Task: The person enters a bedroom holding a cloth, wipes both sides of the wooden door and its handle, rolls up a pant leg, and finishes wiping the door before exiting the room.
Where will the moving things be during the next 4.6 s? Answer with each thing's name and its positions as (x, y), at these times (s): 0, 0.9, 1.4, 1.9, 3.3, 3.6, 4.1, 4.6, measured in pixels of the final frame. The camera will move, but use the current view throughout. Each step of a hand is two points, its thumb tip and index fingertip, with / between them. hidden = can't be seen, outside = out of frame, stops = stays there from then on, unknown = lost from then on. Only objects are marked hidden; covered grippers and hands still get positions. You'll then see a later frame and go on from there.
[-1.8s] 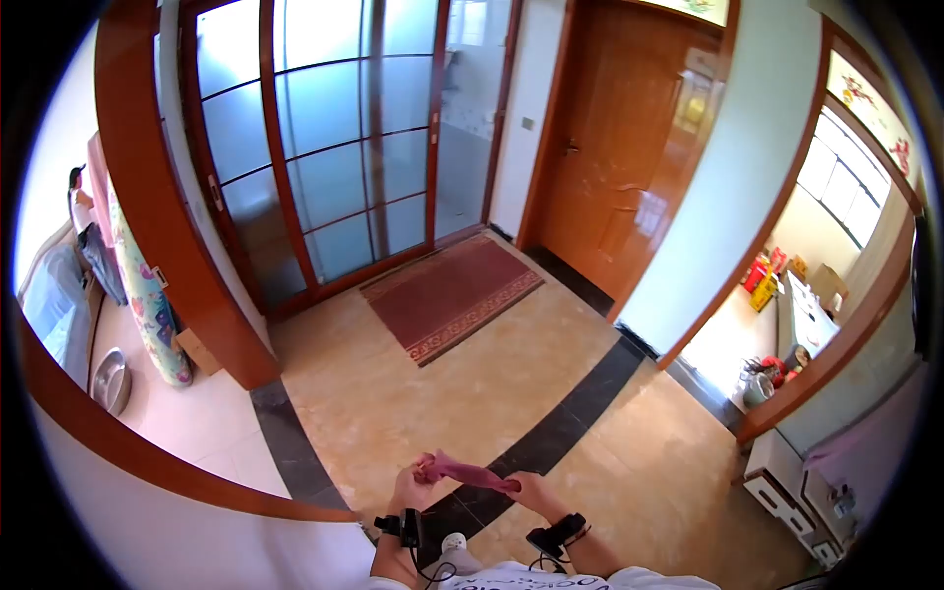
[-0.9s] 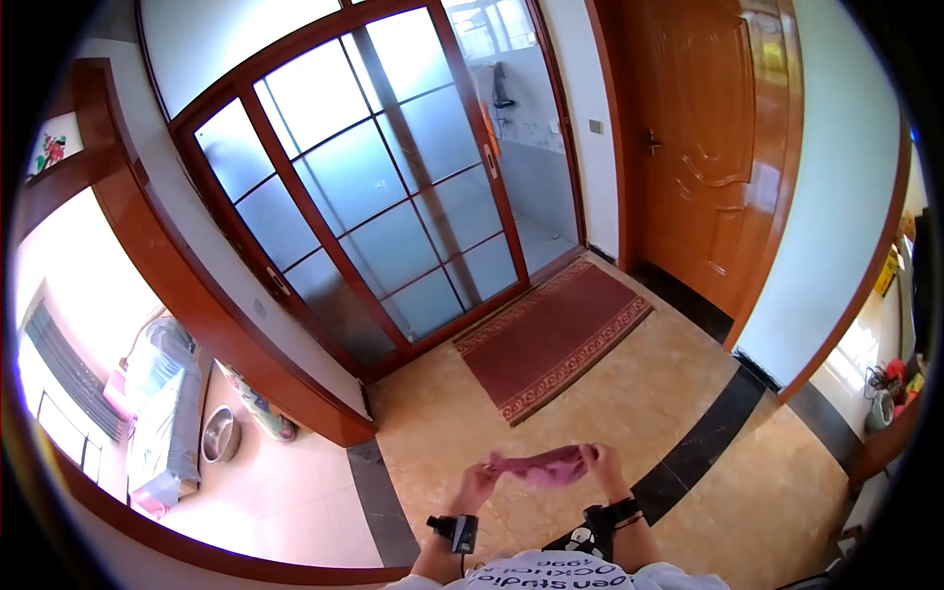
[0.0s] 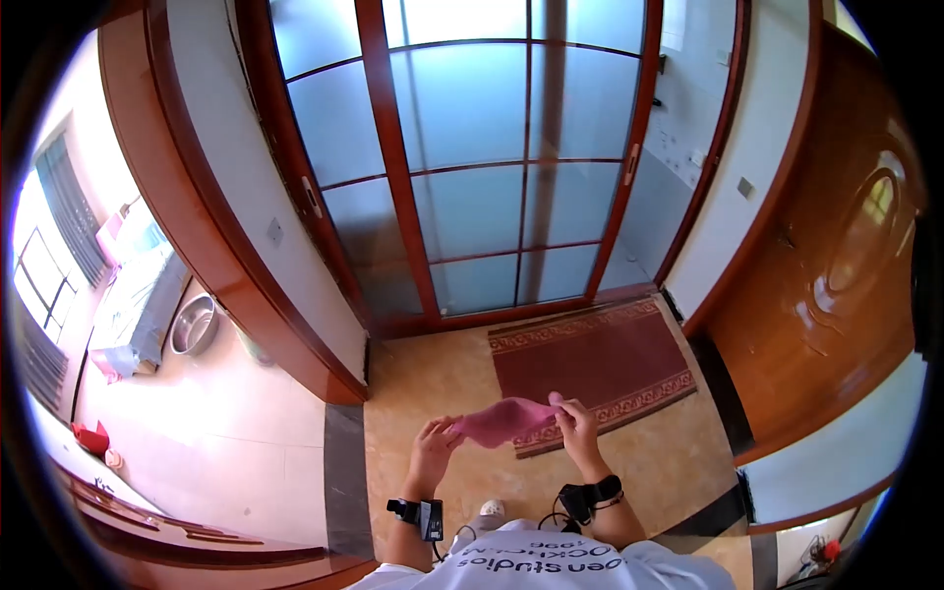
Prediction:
pink cloth: (504, 420) (449, 260) (438, 247) (316, 227) (212, 251) (208, 280) (140, 378) (112, 443)
left hand: (447, 434)/(449, 420) (416, 268)/(415, 255) (398, 243)/(398, 230) (286, 245)/(285, 236) (212, 265)/(196, 248) (210, 308)/(193, 291) (149, 404)/(131, 396) (116, 461)/(101, 459)
right hand: (559, 415)/(558, 407) (479, 270)/(475, 254) (464, 249)/(463, 250) (350, 217)/(346, 223) (217, 256)/(224, 229) (208, 275)/(213, 255) (143, 347)/(140, 350) (115, 419)/(115, 424)

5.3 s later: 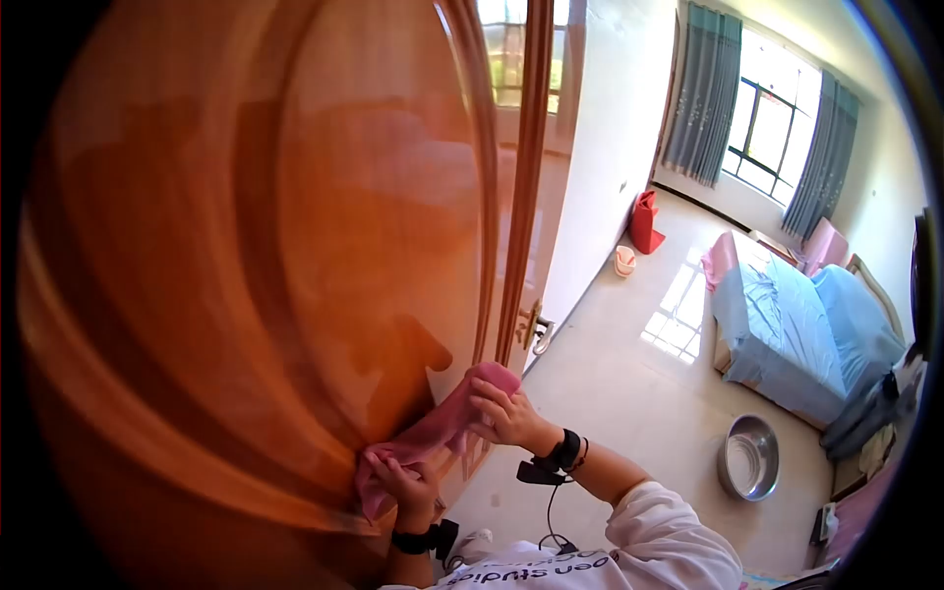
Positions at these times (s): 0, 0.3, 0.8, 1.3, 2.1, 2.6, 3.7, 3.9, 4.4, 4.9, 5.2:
pink cloth: (438, 431) (493, 338) (542, 279) (620, 248) (671, 234) (666, 207) (695, 192) (699, 183) (698, 178) (705, 176) (706, 171)
left hand: (410, 462)/(384, 454) (470, 398)/(465, 373) (520, 312)/(511, 286) (586, 248)/(581, 224) (652, 239)/(653, 239) (652, 198)/(651, 198) (687, 182)/(688, 183) (693, 177)/(694, 178) (689, 174)/(690, 175) (697, 172)/(698, 174) (699, 165)/(700, 167)
right hand: (471, 421)/(471, 393) (509, 320)/(518, 288) (569, 274)/(563, 250) (641, 256)/(639, 241) (688, 223)/(688, 219) (680, 214)/(679, 214) (705, 198)/(705, 200) (711, 188)/(711, 189) (707, 179)/(706, 180) (713, 178)/(713, 179) (713, 173)/(713, 174)

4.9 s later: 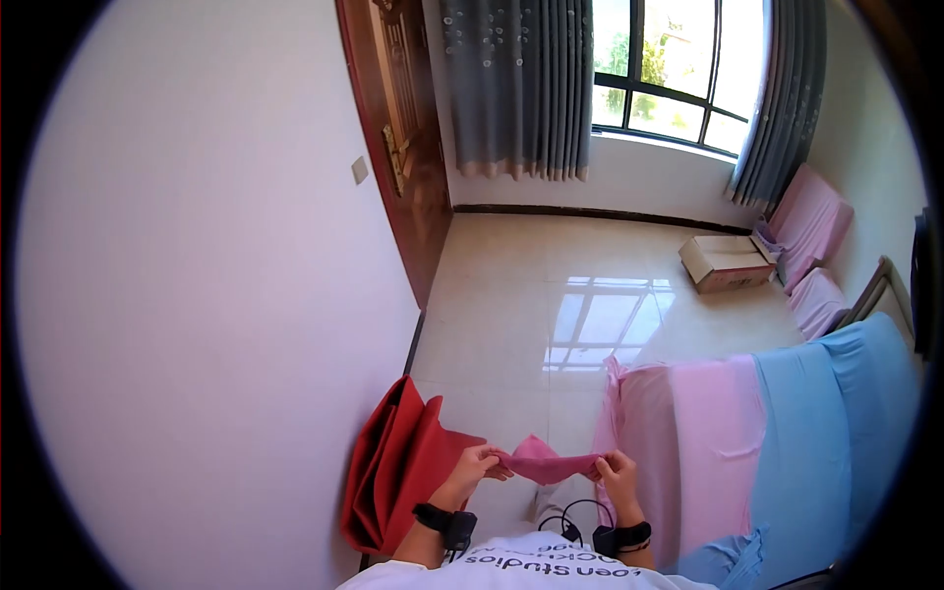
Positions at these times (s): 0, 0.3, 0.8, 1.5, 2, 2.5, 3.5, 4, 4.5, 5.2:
pink cloth: (546, 463) (559, 370) (508, 276) (449, 205) (421, 182) (399, 183) (414, 185) stops
bronze-brown door with round emblem and brass handle: (406, 111) (406, 111) (406, 111) (406, 111) (398, 99) (391, 102) (390, 110) (389, 109) (380, 118) (377, 124)
left hand: (498, 456)/(508, 455) (515, 353)/(525, 352) (481, 274)/(488, 273) (435, 204)/(439, 203) (410, 183)/(413, 182) (395, 183)/(399, 182) (405, 186)/(408, 185) (400, 188)/(402, 187) stops
right hand: (599, 456)/(597, 458) (599, 346)/(598, 350) (535, 258)/(535, 258) (498, 181)/(498, 183) (410, 147)/(405, 139) (400, 163)/(402, 162) (398, 163)/(401, 163) (407, 156)/(408, 152) (399, 176)/(400, 184) (403, 186)/(403, 186)

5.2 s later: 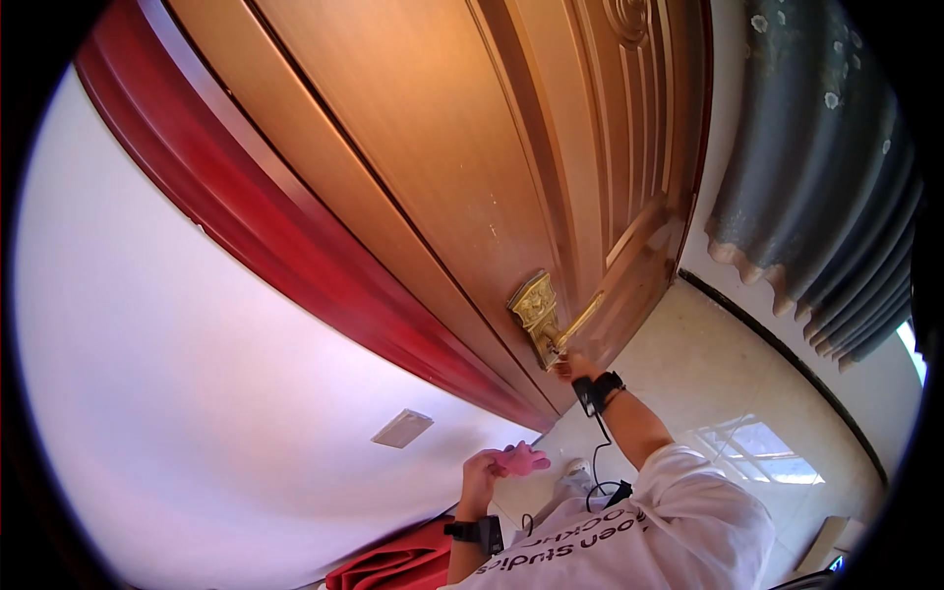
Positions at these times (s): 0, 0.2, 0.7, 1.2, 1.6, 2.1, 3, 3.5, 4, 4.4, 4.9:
pink cloth: (521, 460) (525, 460) (535, 464) (551, 474) (583, 462) (601, 447) (593, 398) (685, 349) (700, 353) (686, 344) (610, 427)
bronze-brown door with round emblem and brass handle: (563, 170) (567, 167) (570, 168) (620, 180) (767, 213) (788, 214) (783, 225) (812, 193) (803, 175) (801, 176) (805, 199)
left hand: (491, 459)/(502, 457) (493, 460)/(505, 456) (510, 459)/(523, 458) (532, 463)/(543, 461) (569, 447)/(581, 446) (578, 431)/(589, 430) (576, 382)/(585, 383) (672, 340)/(680, 342) (689, 325)/(696, 327) (659, 336)/(667, 336) (579, 428)/(588, 424)
right hand: (566, 347)/(564, 349) (599, 320)/(605, 308) (568, 323)/(568, 330) (625, 360)/(629, 368) (715, 416)/(714, 401) (776, 454)/(792, 446) (793, 421)/(804, 405) (849, 377)/(855, 363) (871, 327)/(871, 324) (870, 331)/(871, 325) (847, 367)/(853, 353)

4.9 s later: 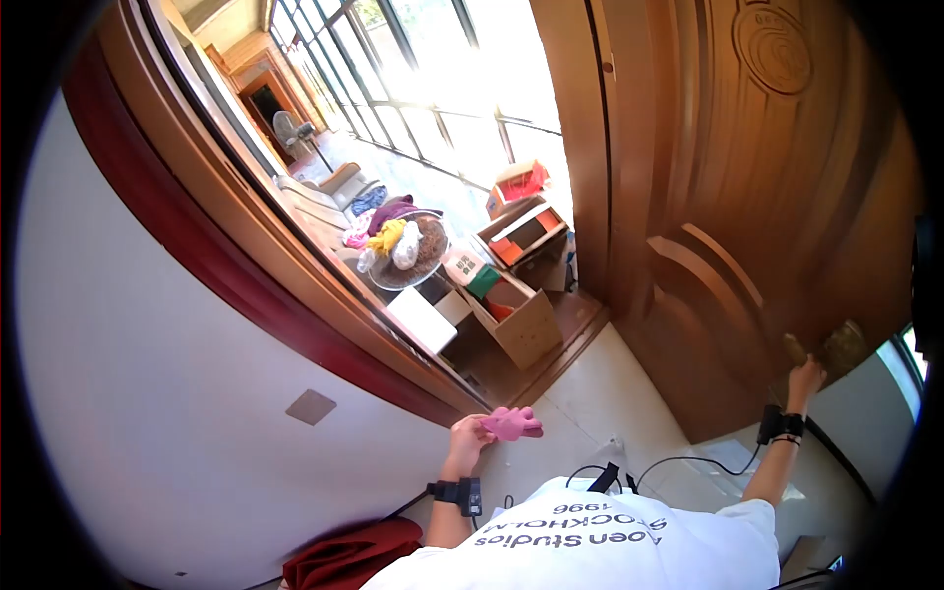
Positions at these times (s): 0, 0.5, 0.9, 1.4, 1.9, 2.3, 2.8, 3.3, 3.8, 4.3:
pink cloth: (512, 425) (430, 518) (461, 501) (420, 528) (470, 506) (534, 435) (685, 330) (706, 267) (771, 123) (755, 219)
bronze-brown door with round emblem and brass handle: (749, 199) (729, 229) (702, 229) (690, 229) (711, 230) (742, 200) (786, 135) (786, 135) (786, 135) (763, 127)
left hand: (479, 423)/(489, 419) (411, 490)/(413, 487) (414, 515)/(415, 510) (402, 528)/(403, 520) (429, 492)/(433, 484) (519, 421)/(529, 419) (674, 322)/(682, 323) (690, 243)/(697, 241) (746, 123)/(757, 110) (737, 212)/(744, 199)
right hand: (804, 370)/(811, 356) (694, 442)/(711, 409) (607, 449)/(603, 424) (590, 448)/(591, 424) (660, 452)/(661, 421) (739, 434)/(743, 402) (771, 367)/(782, 337) (716, 277)/(723, 273) (805, 157)/(811, 144) (751, 224)/(770, 211)

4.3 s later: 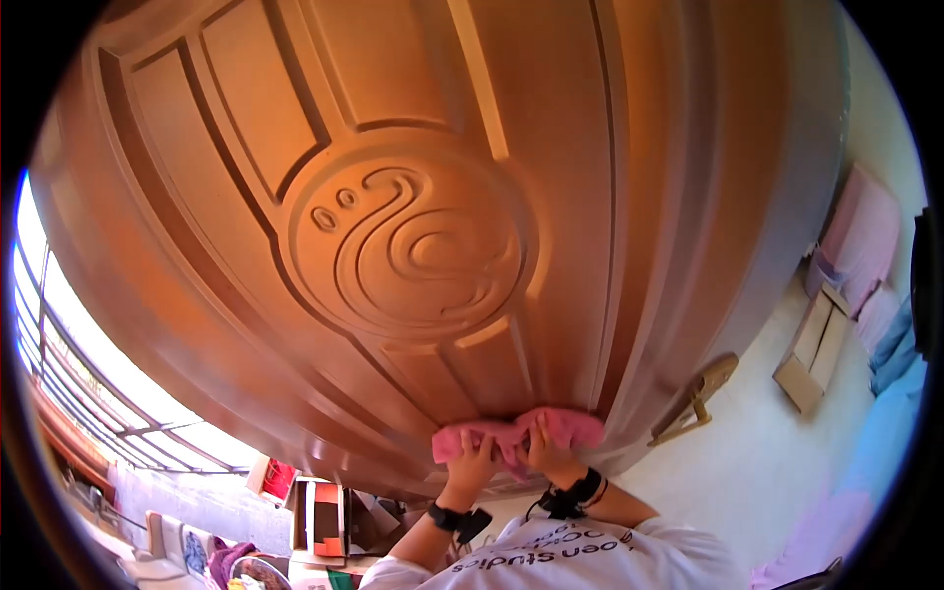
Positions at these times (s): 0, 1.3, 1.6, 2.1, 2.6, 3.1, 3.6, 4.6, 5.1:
pink cloth: (513, 438) (431, 452) (413, 434) (544, 442) (665, 331) (715, 318) (709, 361) (797, 448) hidden
bronze-brown door with round emblem and brass handle: (435, 288) (491, 311) (480, 312) (434, 280) (466, 283) (477, 271) (486, 255) (641, 504) hidden
left hand: (487, 443)/(483, 428) (419, 456)/(390, 437) (408, 448)/(386, 420) (528, 456)/(522, 426) (633, 350)/(614, 310) (680, 350)/(683, 299) (699, 385)/(705, 353) (770, 465)/(748, 477) unknown
right hand: (512, 443)/(524, 419) (434, 451)/(426, 434) (433, 437)/(418, 415) (552, 448)/(547, 422) (668, 351)/(687, 300) (732, 339)/(760, 290) (728, 313)/(736, 281) (821, 447)/(781, 407) unknown

